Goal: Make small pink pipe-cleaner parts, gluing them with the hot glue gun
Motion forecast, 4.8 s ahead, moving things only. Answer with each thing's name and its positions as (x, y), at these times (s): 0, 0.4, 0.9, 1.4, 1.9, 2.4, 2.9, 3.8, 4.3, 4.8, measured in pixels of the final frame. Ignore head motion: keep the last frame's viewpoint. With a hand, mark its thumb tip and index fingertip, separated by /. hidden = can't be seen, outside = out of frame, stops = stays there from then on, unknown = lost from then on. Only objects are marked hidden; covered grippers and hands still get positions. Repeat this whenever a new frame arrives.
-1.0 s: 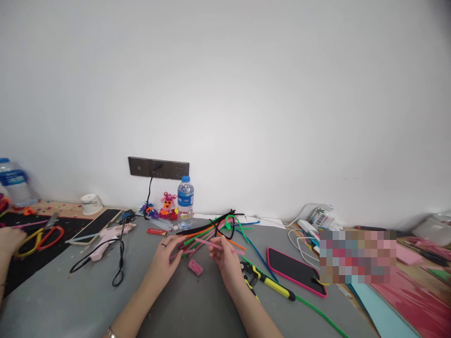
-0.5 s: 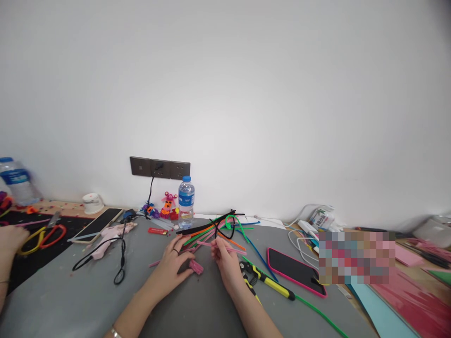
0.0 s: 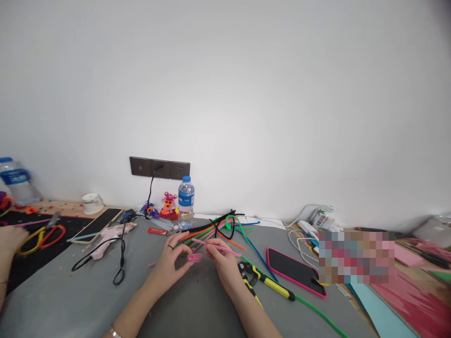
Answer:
pink pipe cleaner strand: (216, 247) (220, 246) (218, 249) (216, 253) (216, 252) (216, 253) (215, 256) (212, 256) (210, 254) (213, 250)
small folded pink pipe-cleaner piece: (195, 257) (190, 248) (194, 253) (194, 256) (194, 256) (194, 258) (194, 260) (195, 264) (196, 269) (197, 269)
left hand: (187, 258)/(190, 256) (185, 250)/(186, 247) (191, 256)/(190, 245) (191, 257)/(193, 252) (191, 257)/(191, 250) (191, 258)/(191, 254) (189, 259)/(190, 254) (191, 261)/(191, 258) (193, 264)/(193, 261) (194, 266)/(196, 251)
right hand: (208, 245)/(208, 244) (210, 243)/(211, 244) (207, 247)/(208, 249) (202, 252)/(205, 256) (203, 252)/(205, 255) (203, 253)/(202, 252) (202, 260)/(202, 260) (203, 263)/(202, 265) (204, 267)/(202, 273) (212, 250)/(211, 254)

